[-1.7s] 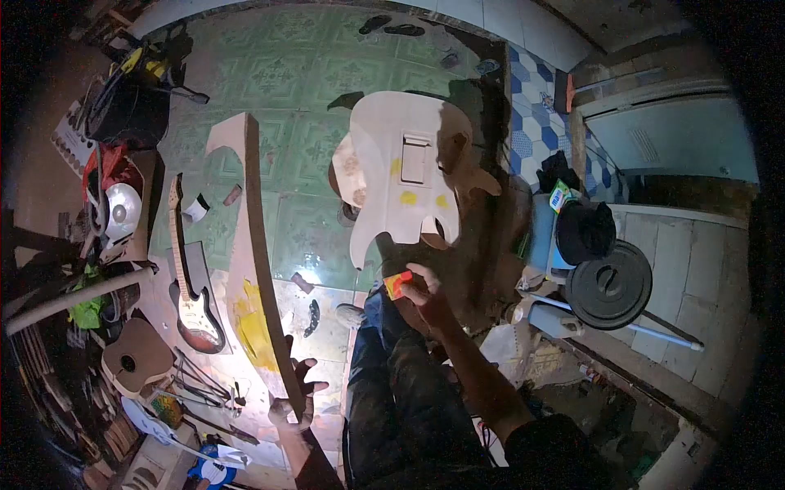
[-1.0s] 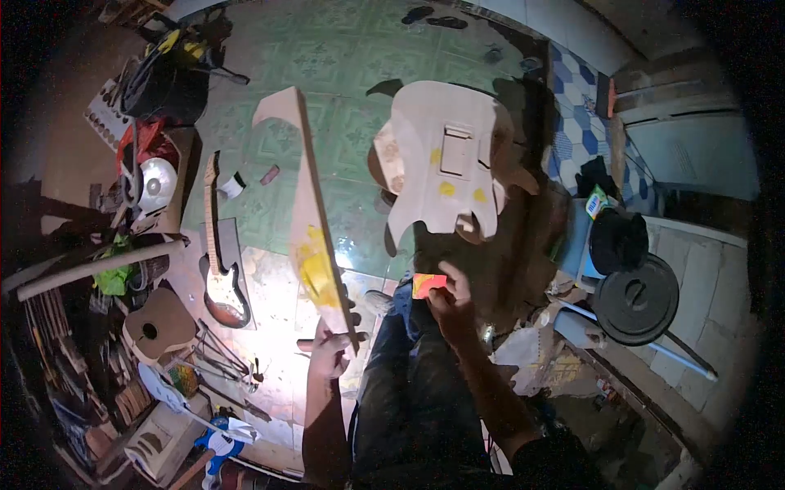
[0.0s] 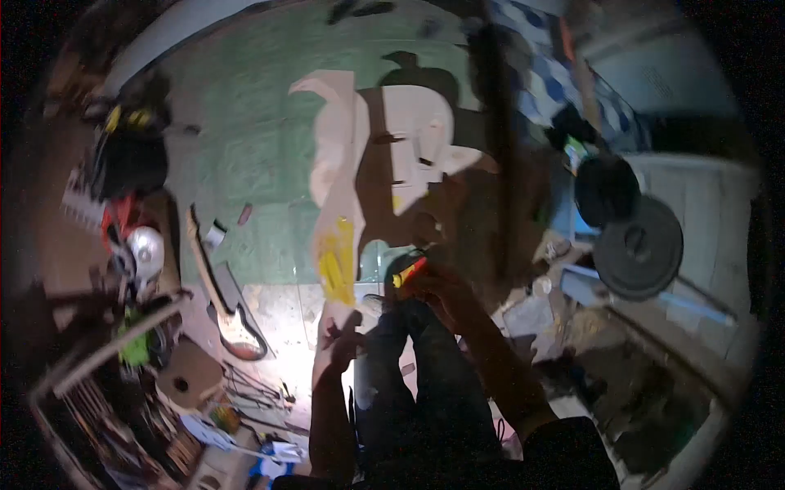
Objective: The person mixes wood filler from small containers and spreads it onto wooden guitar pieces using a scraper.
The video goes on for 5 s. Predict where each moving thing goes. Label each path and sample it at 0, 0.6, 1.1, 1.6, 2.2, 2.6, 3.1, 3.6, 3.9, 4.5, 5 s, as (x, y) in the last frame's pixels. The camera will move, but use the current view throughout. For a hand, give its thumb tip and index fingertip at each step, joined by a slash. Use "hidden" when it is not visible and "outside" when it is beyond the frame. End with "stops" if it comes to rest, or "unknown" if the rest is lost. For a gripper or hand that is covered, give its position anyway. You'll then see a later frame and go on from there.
curved wooden offcut with yellow filler: (340, 202) (540, 361) (511, 451) (514, 441) (502, 427) (502, 427) hidden hidden hidden hidden hidden
small orange plastic scraper: (410, 272) (440, 395) (431, 455) (432, 459) (459, 424) (470, 380) (540, 343) (519, 271) (497, 256) (508, 215) (449, 225)
unfinished guitar body with yellow filler spots: (411, 147) (411, 147) (411, 147) (411, 147) (411, 147) (380, 159) (393, 156) (405, 195) (396, 196) (400, 194) (405, 196)
left hand: (356, 327)/(344, 304) (445, 380)/(454, 352) (475, 427)/(477, 419) (475, 424)/(481, 412) (382, 295)/(343, 278) (359, 265)/(345, 236) (340, 319)/(323, 276) (396, 333)/(398, 336) (398, 340)/(398, 332) (407, 351)/(408, 329) (423, 358)/(422, 339)
right hand: (416, 279)/(408, 275) (442, 396)/(436, 393) (435, 455)/(430, 451) (432, 462)/(429, 459) (455, 428)/(457, 424) (474, 383)/(468, 378) (551, 346)/(536, 342) (516, 269)/(510, 260) (502, 256)/(498, 247) (517, 224)/(511, 202) (466, 220)/(448, 213)

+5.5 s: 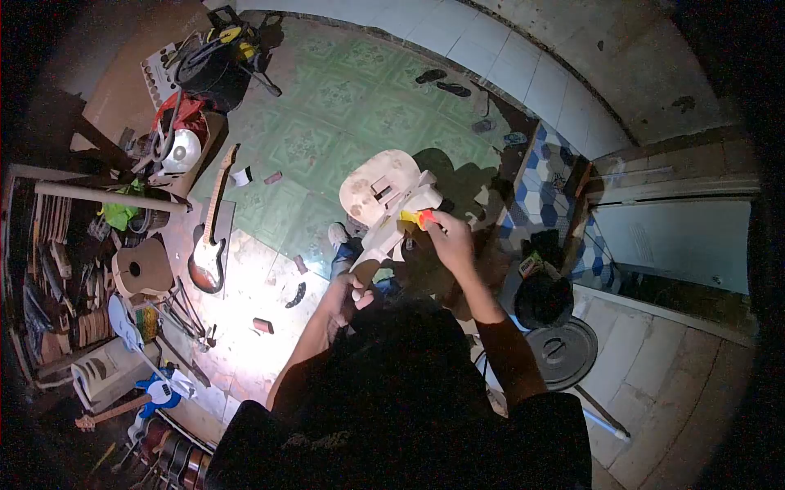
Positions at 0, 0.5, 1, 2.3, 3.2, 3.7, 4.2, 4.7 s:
small orange plastic scraper: (420, 218) (409, 218) (430, 217) (412, 222) (404, 213) (404, 221) (404, 230) (404, 239)
left hand: (359, 283)/(365, 277) (364, 286)/(367, 280) (364, 283)/(370, 278) (362, 284)/(367, 278) (362, 280)/(367, 273) (357, 261)/(370, 260) (363, 254)/(374, 251) (368, 242)/(383, 247)
right hand: (430, 221)/(430, 217) (418, 219)/(417, 217) (437, 221)/(437, 214) (420, 222)/(417, 221) (411, 213)/(408, 208) (403, 270)/(384, 241) (402, 272)/(381, 241) (410, 244)/(411, 234)

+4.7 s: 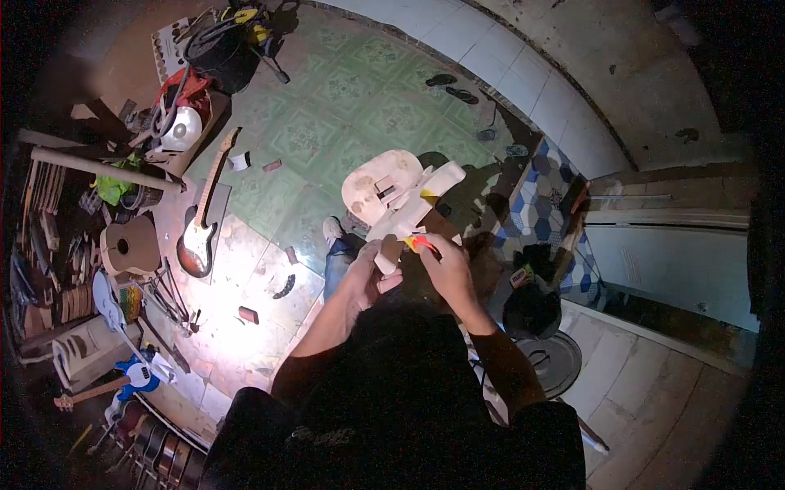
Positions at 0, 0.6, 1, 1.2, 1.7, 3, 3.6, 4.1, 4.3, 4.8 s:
small orange plastic scraper: (417, 243) (459, 271) (418, 363) (383, 407) (347, 448) (401, 433) (469, 301) (426, 206) stops
unfinished guitar body with yellow filler spots: (410, 213) (443, 222) (437, 253) (427, 241) (428, 270) (440, 266) (419, 221) (411, 196) (411, 201) (416, 202)
left hand: (379, 242)/(392, 248) (397, 226)/(396, 232) (373, 231)/(396, 210) (384, 200)/(399, 175) (428, 269)/(433, 241) (402, 223)/(405, 222) (398, 177)/(397, 167) (390, 171)/(382, 163) (382, 174)/(381, 168) (372, 165)/(384, 166)
right hand: (423, 248)/(424, 238) (463, 273)/(458, 272) (419, 366)/(416, 357) (386, 411)/(385, 404) (345, 448)/(345, 448) (399, 430)/(396, 426) (464, 311)/(469, 297) (430, 212)/(433, 209) (428, 207)/(430, 205) (424, 212)/(426, 207)

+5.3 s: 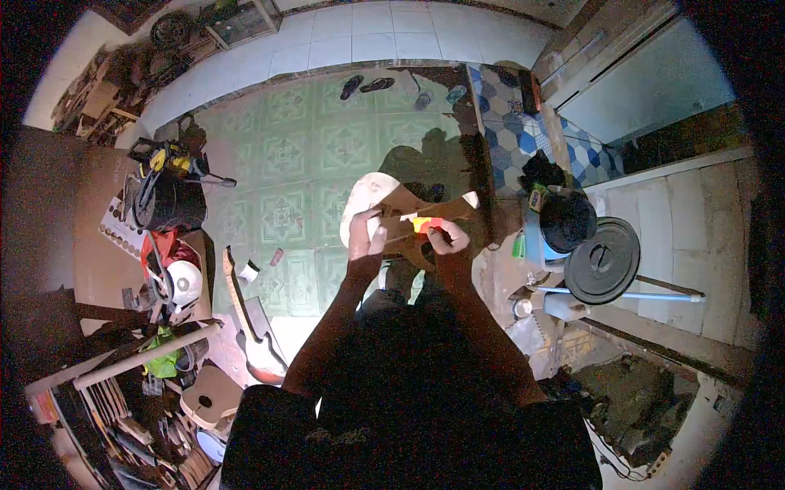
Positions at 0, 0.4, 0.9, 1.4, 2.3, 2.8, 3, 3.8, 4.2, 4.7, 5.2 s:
small orange plastic scraper: (427, 224) (427, 212) (411, 184) (389, 194) (390, 186) (394, 203) (395, 204) (388, 199) (401, 188) (397, 187) (395, 197)
unfinished guitar body with yellow filler spots: (411, 225) (403, 223) (402, 212) (409, 213) (410, 214) (410, 217) (411, 217) (411, 219) stops
left hand: (380, 227)/(372, 212) (359, 219)/(358, 209) (352, 178)/(360, 178) (367, 173)/(362, 163) (364, 177)/(357, 166) (365, 176)/(360, 168) (363, 176)/(359, 167) (368, 182)/(360, 170) (362, 181)/(358, 174) stops
right hand: (431, 229)/(428, 223) (432, 213)/(429, 206) (419, 182)/(413, 181) (402, 190)/(393, 189) (398, 183)/(394, 184) (396, 196)/(388, 200) (398, 197)/(392, 202) (402, 191)/(390, 197) (406, 193)/(408, 188) (401, 194)/(404, 188) (402, 201)/(399, 196)

